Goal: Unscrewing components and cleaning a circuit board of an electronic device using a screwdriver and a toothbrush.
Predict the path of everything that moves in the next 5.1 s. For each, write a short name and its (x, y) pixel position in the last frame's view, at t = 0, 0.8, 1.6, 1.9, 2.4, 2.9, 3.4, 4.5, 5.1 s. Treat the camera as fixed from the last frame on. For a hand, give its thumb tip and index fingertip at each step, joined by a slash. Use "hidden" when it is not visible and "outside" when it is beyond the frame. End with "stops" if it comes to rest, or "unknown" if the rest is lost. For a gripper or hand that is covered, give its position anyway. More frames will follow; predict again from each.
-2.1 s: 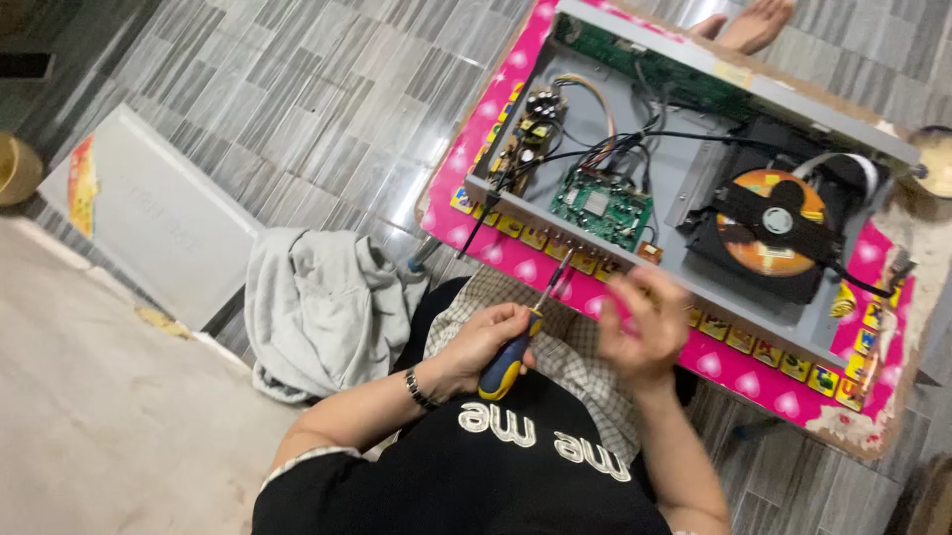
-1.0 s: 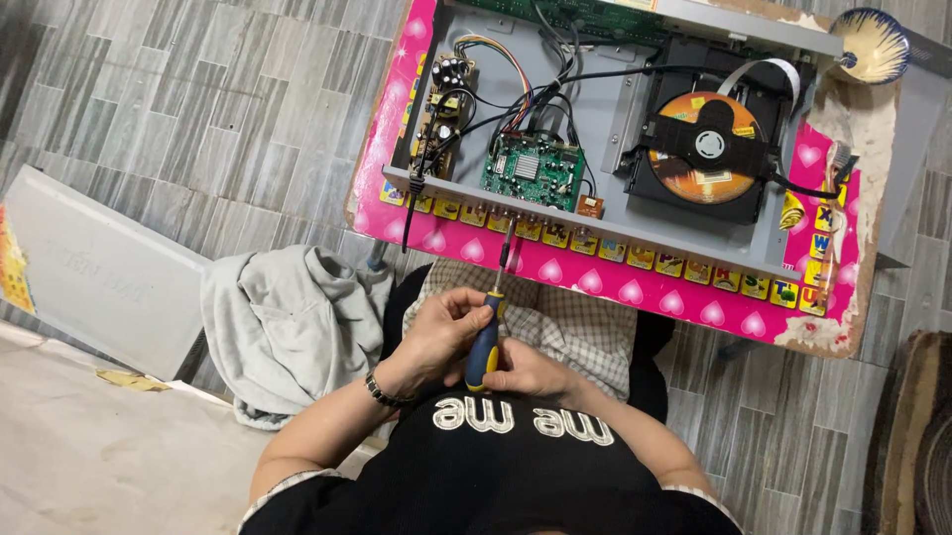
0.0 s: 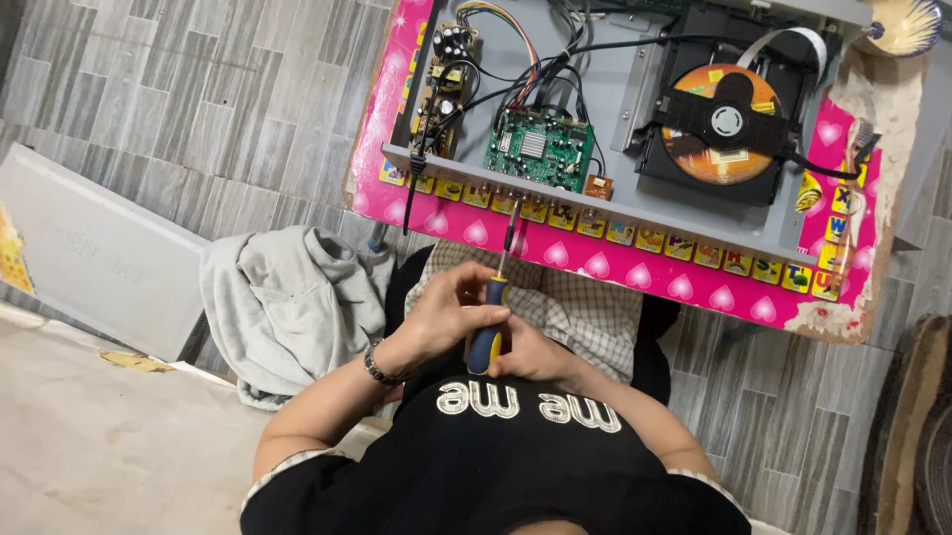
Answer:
left hand: (506, 318)/(500, 276) (498, 310)/(495, 248) (496, 306)/(492, 255) (498, 305)/(486, 257) (491, 303)/(491, 272) (493, 301)/(492, 270) (494, 304)/(493, 264) (489, 299)/(494, 265) (499, 306)/(491, 272)
right hand: (488, 371)/(469, 322) (500, 367)/(482, 349) (489, 369)/(473, 336) (481, 365)/(468, 317) (490, 372)/(474, 354) (475, 381)/(464, 334) (484, 372)/(467, 353) (481, 376)/(462, 325) (484, 375)/(470, 310)

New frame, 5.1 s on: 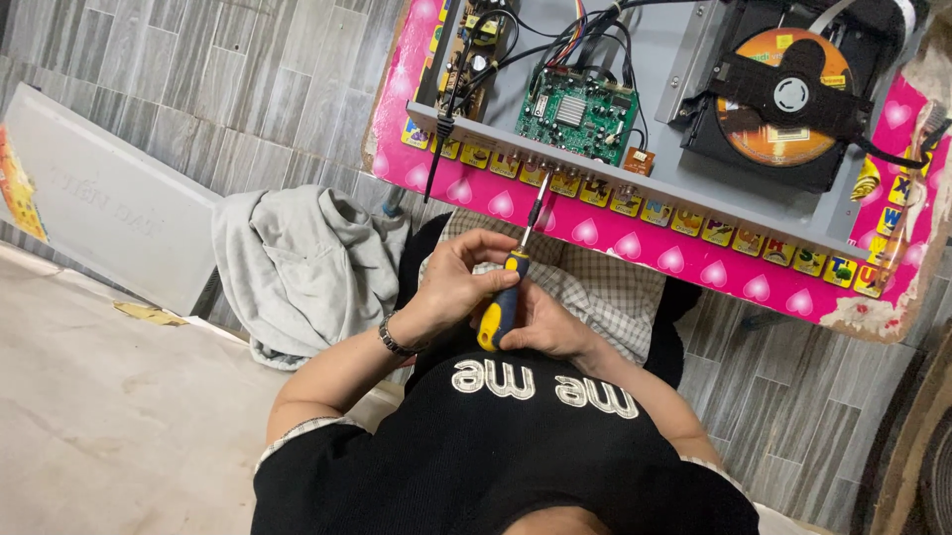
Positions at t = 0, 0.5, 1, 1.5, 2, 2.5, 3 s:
left hand: (519, 278)/(512, 240) (512, 268)/(514, 227) (525, 295)/(516, 243) (521, 285)/(517, 239) (516, 282)/(512, 254) (504, 279)/(500, 236) (501, 269)/(501, 255)
right hand: (499, 348)/(487, 279) (494, 342)/(483, 278) (497, 336)/(486, 286) (494, 346)/(484, 296) (490, 355)/(471, 311) (493, 345)/(483, 313) (521, 297)/(516, 289)

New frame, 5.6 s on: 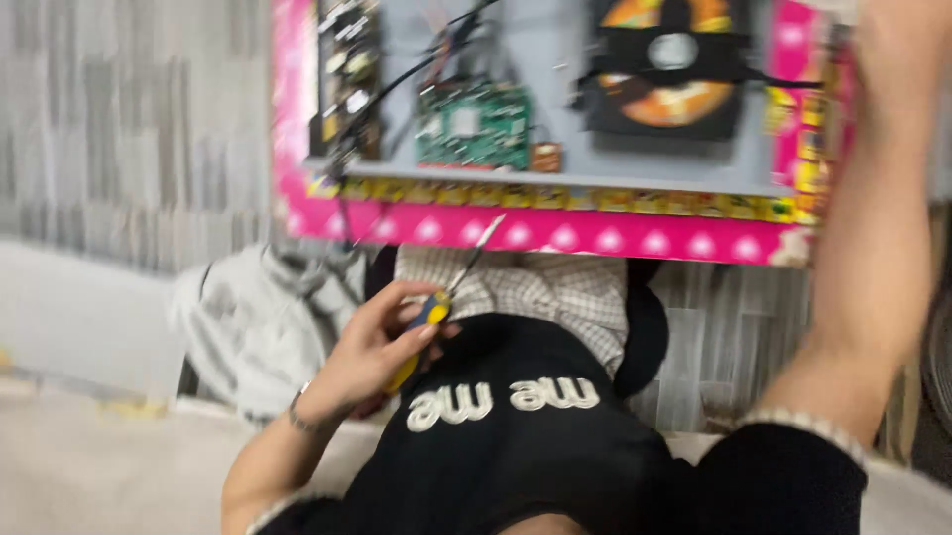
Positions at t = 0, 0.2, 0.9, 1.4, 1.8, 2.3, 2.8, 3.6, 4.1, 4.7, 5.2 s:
blue and yellow screwdriver: (437, 309) (444, 306) (426, 309) (425, 306) (425, 304) (419, 300) (429, 306) (423, 307) (426, 301) (423, 299) (413, 307)
left hand: (432, 328)/(439, 295) (440, 331)/(441, 294) (429, 324)/(422, 291) (427, 319)/(421, 287) (429, 318)/(422, 287) (428, 322)/(409, 294) (418, 310)/(431, 295) (408, 324)/(423, 326) (430, 335)/(426, 325) (430, 332)/(424, 323) (419, 334)/(402, 277)
right hand: (881, 128)/(797, 168) (658, 236)/(625, 245) (433, 273)/(421, 246) (428, 267)/(418, 238) (430, 268)/(421, 239) (425, 274)/(414, 245) (434, 270)/(417, 257) (426, 281)/(411, 264) (434, 280)/(418, 271) (432, 277)/(416, 267) (459, 219)/(437, 198)

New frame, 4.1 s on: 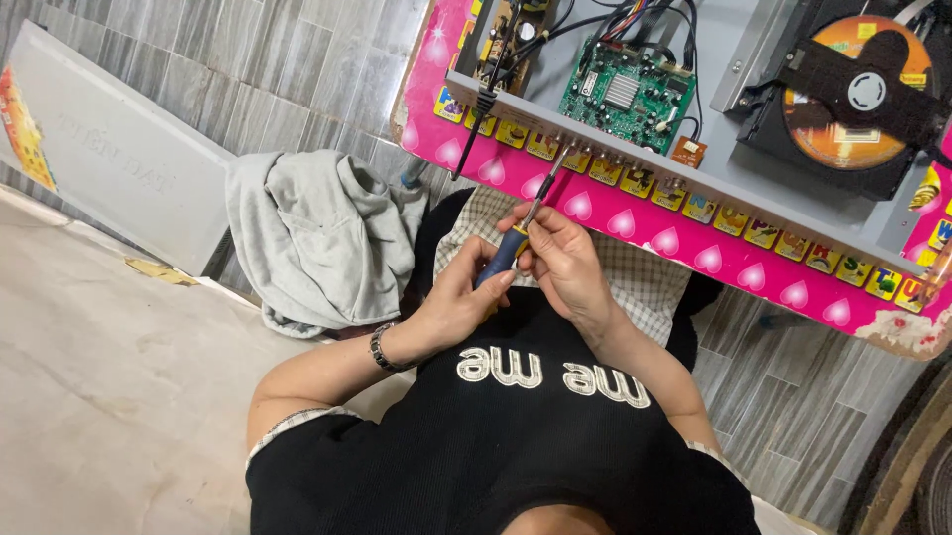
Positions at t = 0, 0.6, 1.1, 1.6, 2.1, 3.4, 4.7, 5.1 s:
left hand: (509, 275)/(504, 265) (511, 272)/(503, 262) (507, 267)/(509, 206) (505, 266)/(509, 207) (505, 265)/(509, 207) (510, 255)/(511, 208) (489, 219)/(519, 218) (481, 224)/(505, 231)
right hand: (532, 222)/(516, 209) (530, 219)/(515, 205) (607, 160)/(598, 130) (592, 136)/(576, 118) (593, 133)/(577, 118) (600, 136)/(583, 123) (533, 233)/(513, 210) (521, 224)/(502, 220)

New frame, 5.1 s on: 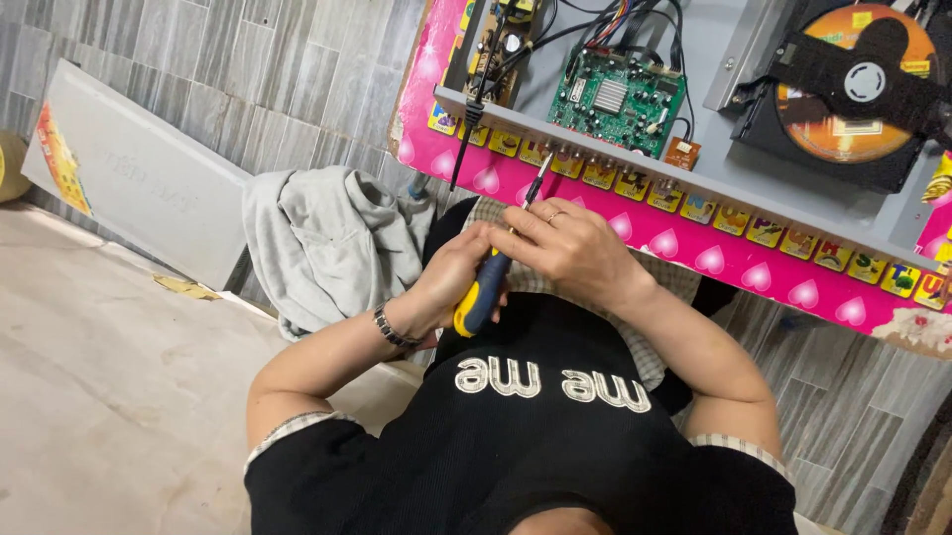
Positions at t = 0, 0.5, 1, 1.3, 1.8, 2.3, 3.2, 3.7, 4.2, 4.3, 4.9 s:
blue and yellow screwdriver: (498, 256) (503, 242) (507, 251) (504, 238) (507, 246) (511, 245) (512, 244) (510, 245) stops
left hand: (478, 232)/(503, 237) (504, 304)/(487, 267) (486, 283)/(494, 257) (497, 313)/(485, 267) (492, 296)/(487, 272) (476, 289)/(484, 276) (493, 323)/(490, 297) (493, 326)/(485, 291) (488, 311)/(474, 281) (494, 335)/(478, 286) (489, 313)/(491, 294)
right hand: (508, 232)/(490, 229) (507, 236)/(485, 229) (499, 292)/(491, 241) (499, 245)/(483, 233) (507, 268)/(491, 214) (508, 277)/(492, 219) (500, 283)/(490, 233) (503, 279)/(496, 234) (505, 297)/(503, 243) (500, 296)/(505, 241) (501, 281)/(494, 226)

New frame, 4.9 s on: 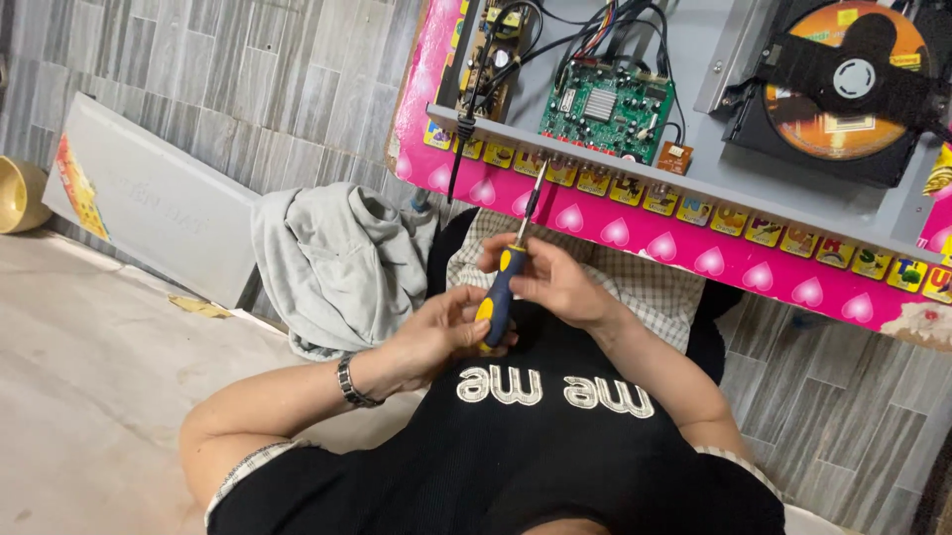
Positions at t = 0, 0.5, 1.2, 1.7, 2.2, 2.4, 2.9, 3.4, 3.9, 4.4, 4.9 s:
left hand: (491, 324)/(493, 305) (483, 312)/(494, 290) (497, 341)/(494, 300) (487, 323)/(492, 298) (490, 322)/(490, 296) (493, 322)/(493, 294) (479, 301)/(485, 290) (476, 305)/(480, 290) (479, 309)/(481, 286) (499, 204)/(506, 173) (514, 195)/(512, 171)
right hand: (502, 292)/(493, 238) (501, 289)/(490, 246) (502, 284)/(493, 251) (506, 277)/(486, 248) (502, 274)/(490, 246) (501, 281)/(482, 247) (496, 278)/(478, 251) (496, 275)/(479, 254) (503, 282)/(479, 256) (506, 284)/(492, 265) (514, 283)/(501, 267)

